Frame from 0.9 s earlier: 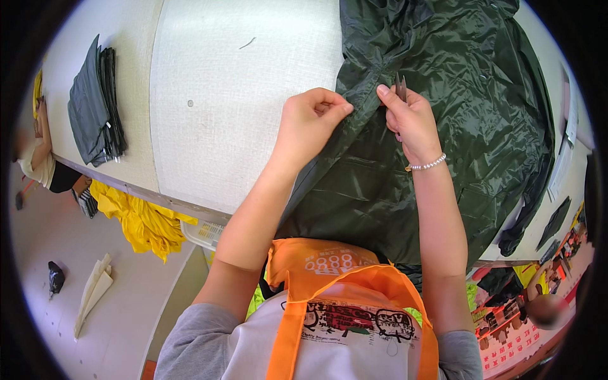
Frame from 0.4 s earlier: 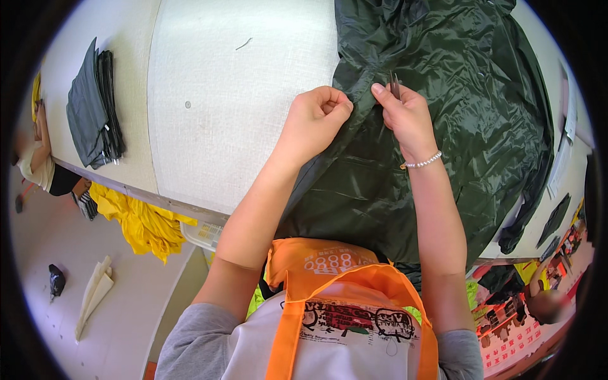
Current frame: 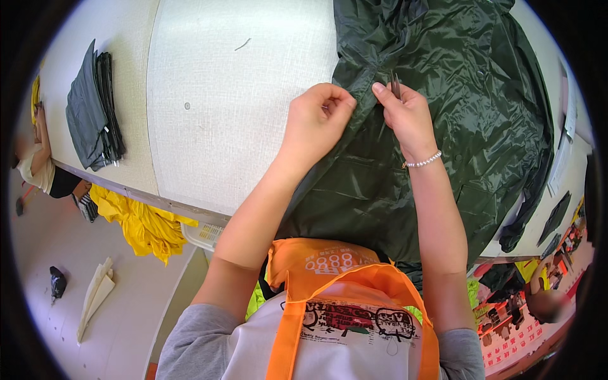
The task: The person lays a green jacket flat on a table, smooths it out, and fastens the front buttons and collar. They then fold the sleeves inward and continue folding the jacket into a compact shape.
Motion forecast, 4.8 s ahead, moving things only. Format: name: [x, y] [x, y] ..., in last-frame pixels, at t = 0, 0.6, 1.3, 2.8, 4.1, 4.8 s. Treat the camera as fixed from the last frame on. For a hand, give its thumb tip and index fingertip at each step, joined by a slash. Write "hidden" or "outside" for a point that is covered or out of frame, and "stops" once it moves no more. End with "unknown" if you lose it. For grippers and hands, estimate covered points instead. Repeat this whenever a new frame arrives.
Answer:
dark green jacket: [434, 109] [434, 109] [433, 110] [447, 141] [429, 155] [430, 155]
metal thread snips: [395, 85] [393, 88] [384, 111] [482, 236] [504, 172] [510, 193]
left hand: [351, 104]/[345, 101] [350, 97]/[349, 99] [354, 107]/[354, 93] [288, 203]/[277, 184] [425, 203]/[431, 176] [446, 183]/[441, 180]
right hand: [374, 85]/[380, 104] [372, 85]/[380, 105] [379, 119]/[388, 106] [483, 228]/[485, 224] [494, 168]/[495, 172] [502, 184]/[501, 183]

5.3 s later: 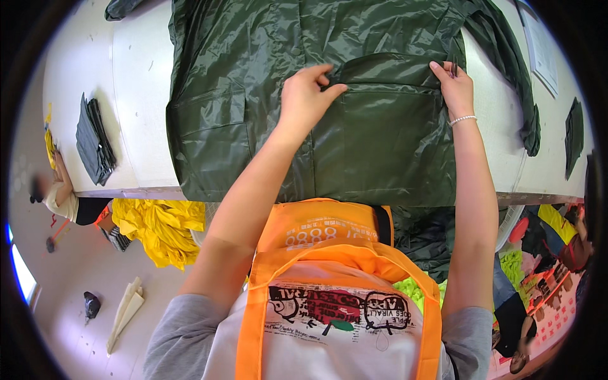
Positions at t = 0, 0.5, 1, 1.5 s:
metal thread snips: [453, 70] [345, 90] [370, 99] [378, 87]
left hand: [339, 85]/[329, 79] [343, 72]/[334, 71] [343, 73]/[334, 69] [334, 89]/[337, 83]
right hand: [432, 63]/[437, 68] [343, 91]/[348, 90] [348, 94]/[358, 90] [364, 82]/[363, 72]

